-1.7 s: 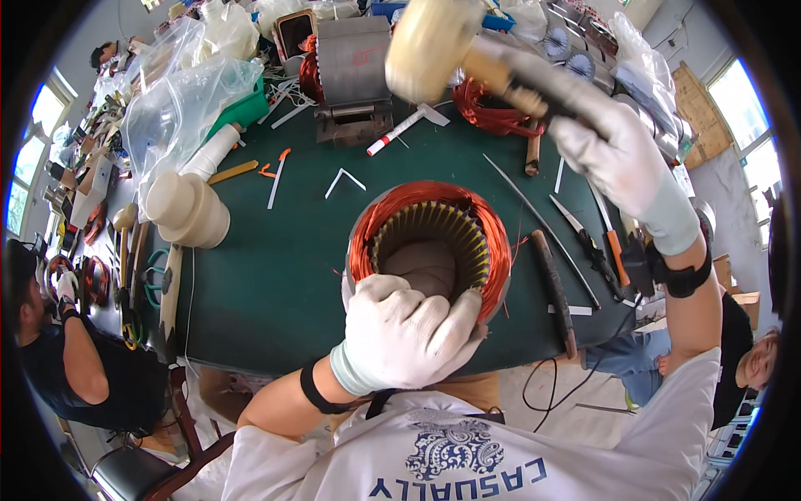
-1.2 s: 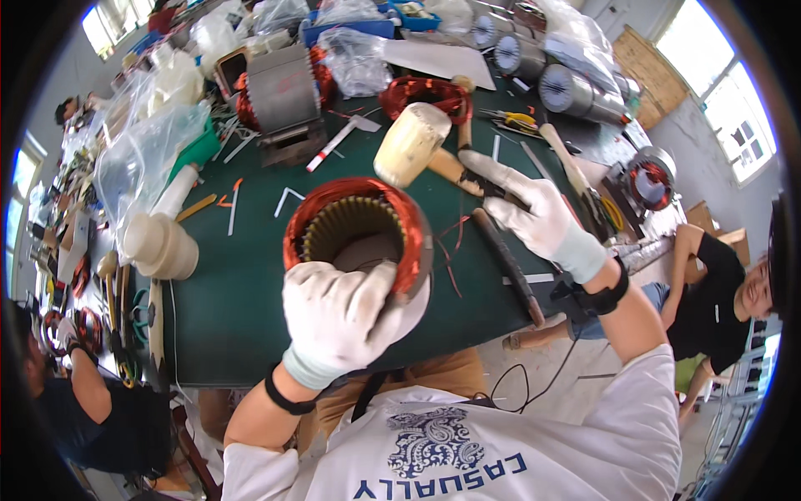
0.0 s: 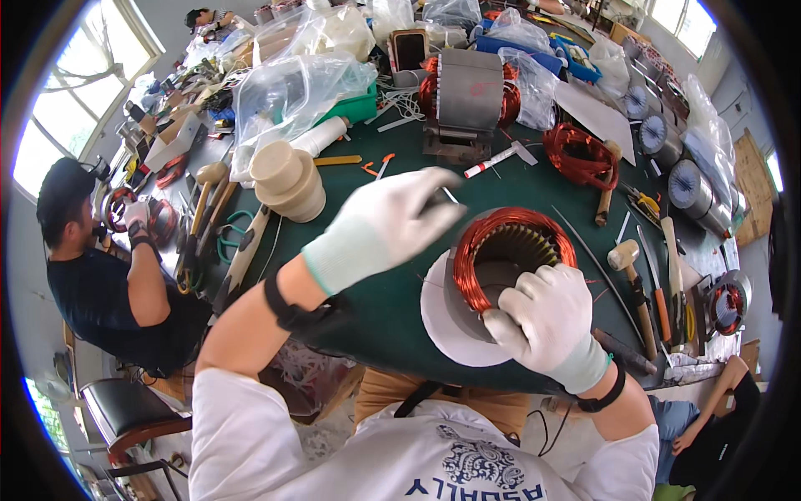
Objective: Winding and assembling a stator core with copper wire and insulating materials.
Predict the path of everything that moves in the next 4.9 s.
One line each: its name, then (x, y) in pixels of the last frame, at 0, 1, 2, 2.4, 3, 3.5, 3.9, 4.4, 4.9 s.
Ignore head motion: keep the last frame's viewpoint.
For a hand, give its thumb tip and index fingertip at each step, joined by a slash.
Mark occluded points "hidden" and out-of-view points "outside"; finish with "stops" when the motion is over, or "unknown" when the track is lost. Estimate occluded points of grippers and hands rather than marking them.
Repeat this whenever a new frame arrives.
stator with copper windings: (511, 269) (513, 276) (513, 276) (517, 272) (506, 284) (515, 297) (518, 293) (515, 293) (509, 283)
white insulation paper piece: (523, 153) (517, 151) (561, 171) (609, 352) (582, 283) (578, 272) (574, 264) (570, 254) (544, 224)
left hand: (449, 214)/(451, 185) (354, 236)/(362, 197) (377, 278)/(397, 244) (507, 328)/(527, 297) (560, 216)/(560, 211) (552, 213)/(557, 209) (557, 214)/(559, 214) (549, 213)/(551, 209) (542, 207)/(542, 210)
right hand: (486, 316)/(514, 316) (515, 155)/(525, 151) (555, 183)/(554, 172) (607, 341)/(586, 311) (582, 295)/(578, 298) (596, 272)/(593, 275) (598, 266)/(594, 267) (596, 269)/(593, 270) (576, 238)/(577, 238)

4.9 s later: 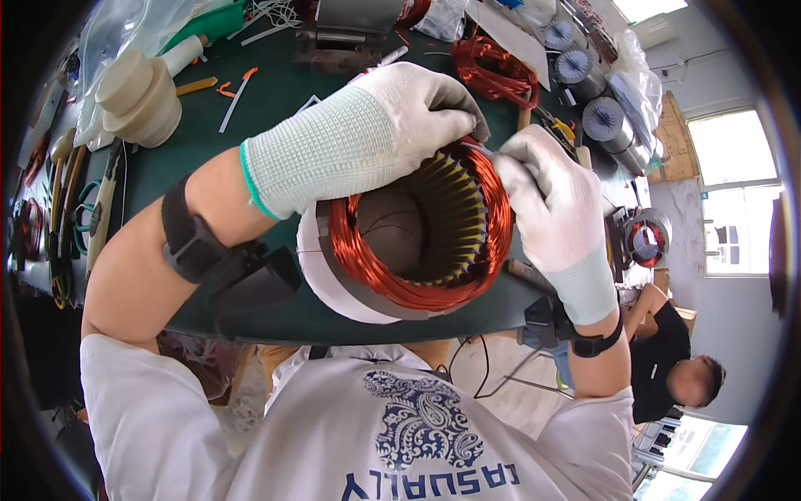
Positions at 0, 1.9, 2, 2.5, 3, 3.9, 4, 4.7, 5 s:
clear plastic bag of insulation papers: (443, 18) (443, 18) (443, 18) (443, 18) (443, 18) (443, 18) outside outside outside
left hand: (465, 122)/(459, 127) (441, 126)/(425, 107) (439, 126)/(428, 106) (432, 121)/(436, 111) (137, 70)/(116, 52) (361, 43)/(395, 7) (384, 46)/(417, 14) (325, 96)/(350, 63) (291, 157)/(312, 124)
right hand: (509, 166)/(510, 166) (455, 142)/(455, 125) (445, 138)/(458, 121) (434, 136)/(451, 99) (538, 293)/(555, 260) (528, 37)/(522, 17) (517, 18)/outside outside unknown

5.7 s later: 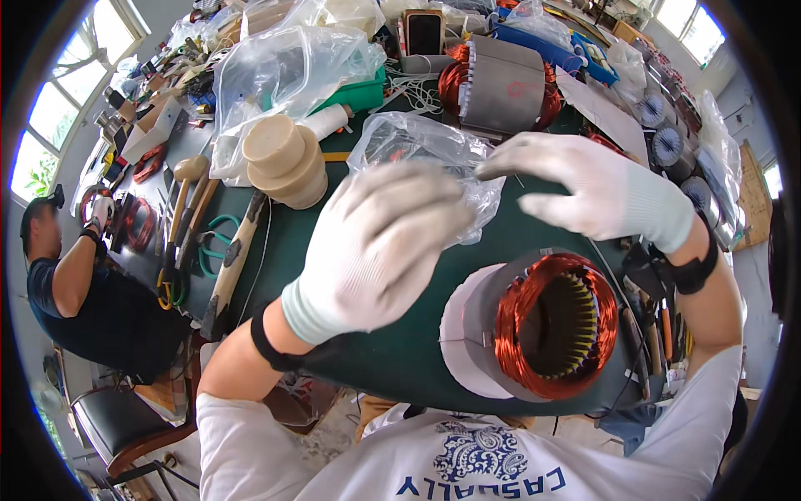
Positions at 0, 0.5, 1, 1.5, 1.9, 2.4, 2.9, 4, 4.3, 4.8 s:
stator with copper windings: (543, 326) (543, 326) (543, 326) (543, 326) (543, 326) (543, 326) (525, 307) (527, 312) (541, 316) (535, 320)
clear plastic bag of insulation papers: (419, 157) (379, 157) (360, 135) (454, 193) stops
small stack of white insulation papers: hidden hidden hidden (490, 232) (644, 301) (660, 289) (577, 228) (581, 218) hidden hidden
white insulation paper piece: hidden hidden hidden hidden hidden (464, 200) (472, 218) (522, 220) (553, 227) hidden
left hand: (419, 230)/(461, 210) (374, 154)/(371, 147) (357, 117)/(352, 112) (495, 182)/(460, 162) (635, 309)/(614, 255) (500, 241)/(498, 207) (493, 233)/(493, 226) (521, 229)/(518, 221) (561, 229)/(552, 215) (545, 235)/(531, 220)
right hand: (529, 203)/(488, 169) (670, 326)/(656, 308) (636, 387)/(625, 372) (657, 342)/(651, 314) (620, 344)/(620, 259) (651, 300)/(638, 283) (570, 231)/(558, 229) (565, 235)/(556, 212) (577, 239)/(571, 210) (571, 246)/(551, 247)

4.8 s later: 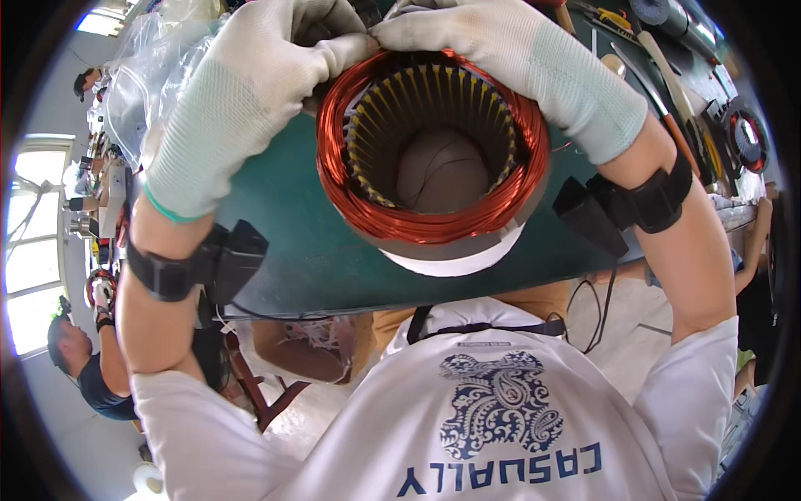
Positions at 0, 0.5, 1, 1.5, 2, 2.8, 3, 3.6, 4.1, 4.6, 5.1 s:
stator with copper windings: (432, 153) (454, 143) (433, 144) (430, 149) (448, 161) (470, 186) (467, 189) (450, 167) (449, 165) (442, 157) (447, 159)
small stack of white insulation papers: hidden hidden (617, 102) (656, 162) (615, 122) (598, 96) (605, 104) (595, 85) (547, 26) (565, 75) hidden
white insulation paper piece: hidden hidden hidden (616, 177) (586, 155) hidden hidden (570, 118) (470, 46) (495, 93) (495, 93)
left hand: (361, 48)/(350, 47) (425, 28)/(385, 38) (417, 285)/(390, 201) (466, 246)/(450, 189) (453, 27)/(440, 31) (512, 72)/(498, 57) (492, 92)/(498, 62) (436, 22)/(447, 25) (437, 40)/(453, 17) (468, 20)/(458, 45) (406, 36)/(406, 26)
right hand: (360, 32)/(384, 56) (402, 17)/(402, 28) (628, 67)/(578, 50) (616, 148)/(601, 142) (574, 109)/(576, 110) (560, 87)/(551, 90) (569, 96)/(560, 96) (553, 68)/(559, 81) (500, 42)/(514, 37) (530, 75)/(525, 57) (677, 76)/(660, 64)

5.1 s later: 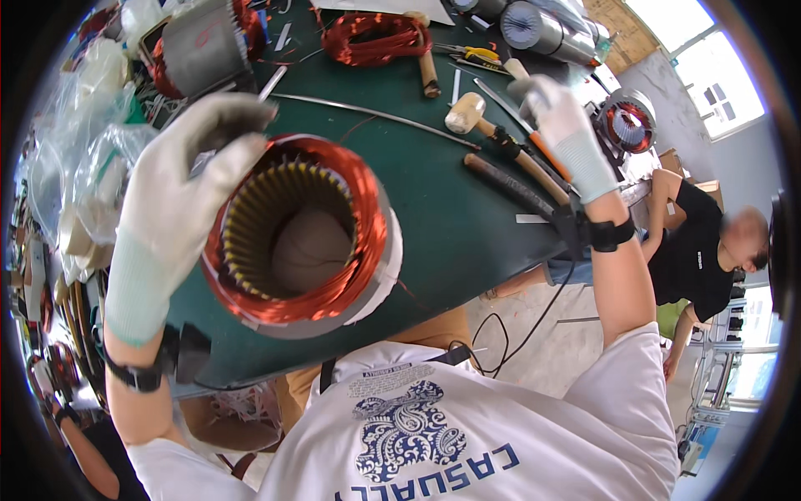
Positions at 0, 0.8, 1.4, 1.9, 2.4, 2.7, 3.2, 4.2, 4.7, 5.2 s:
wooden-handled mallet: (488, 130) (317, 56) (437, 114) (441, 144) stops
black-handled scissors: hidden hidden hidden (510, 139) (488, 136) (515, 118) (527, 130) (303, 36) (389, 17) (469, 86)
white insulation paper piece: (326, 171) (326, 171) (326, 171) hidden hidden hidden hidden (291, 144) (309, 140) hidden
left hand: (245, 139)/(251, 121) (253, 162)/(258, 115) (247, 157)/(271, 117) (271, 183)/(308, 146) (257, 185)/(296, 144) (225, 171)/(248, 104) (258, 141)/(278, 127) (248, 127)/(270, 116) (263, 124)/(284, 109) (244, 131)/(267, 115)
right hand: (529, 92)/(512, 85) (370, 68)/(349, 32) (456, 128)/(449, 103) (528, 76)/(505, 79) (509, 157)/(515, 143) (527, 129)/(509, 104) (516, 131)/(512, 123) (268, 199)/(242, 136) (377, 78)/(347, 64) (483, 92)/(482, 73)

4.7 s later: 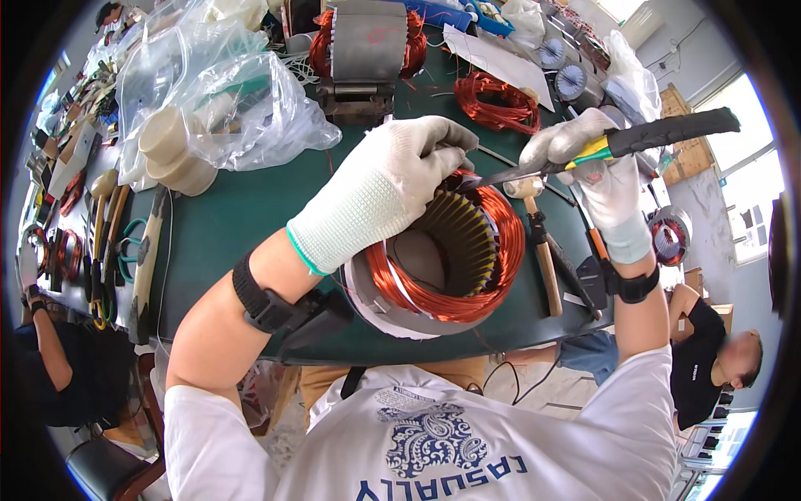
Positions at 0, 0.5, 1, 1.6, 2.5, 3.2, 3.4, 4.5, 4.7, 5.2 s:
stator with copper windings: (438, 250) (433, 245) (451, 252) (451, 252) (438, 262) (451, 251) (452, 254) (473, 254) (472, 260) (475, 271)
black-handled scissors: (598, 150) (566, 180) (571, 186) (578, 197) (578, 197) (578, 197) (578, 197) hidden hidden hidden
small stack of white insulation papers: hidden hidden (567, 151) (483, 160) hidden hidden hidden hidden hidden hidden
white insulation paper piece: hidden hidden (523, 123) (348, 157) (309, 183) (376, 159) (376, 164) hidden hidden hidden
left hand: (453, 152)/(461, 146) (434, 148)/(447, 143) (524, 184)/(508, 114) (335, 171)/(338, 146) (300, 176)/(304, 165) (360, 169)/(360, 155) (361, 165)/(358, 153) (398, 152)/(395, 138) (417, 143)/(407, 125) (415, 156)/(394, 148)
right hand: (584, 185)/(554, 156) (577, 189)/(578, 172) (524, 145)/(511, 95) (458, 154)/(459, 154) (374, 197)/(384, 187) (447, 129)/(440, 137) (450, 148)/(446, 140) (454, 167)/(441, 167) (439, 162)/(437, 173) (440, 153)/(442, 164)

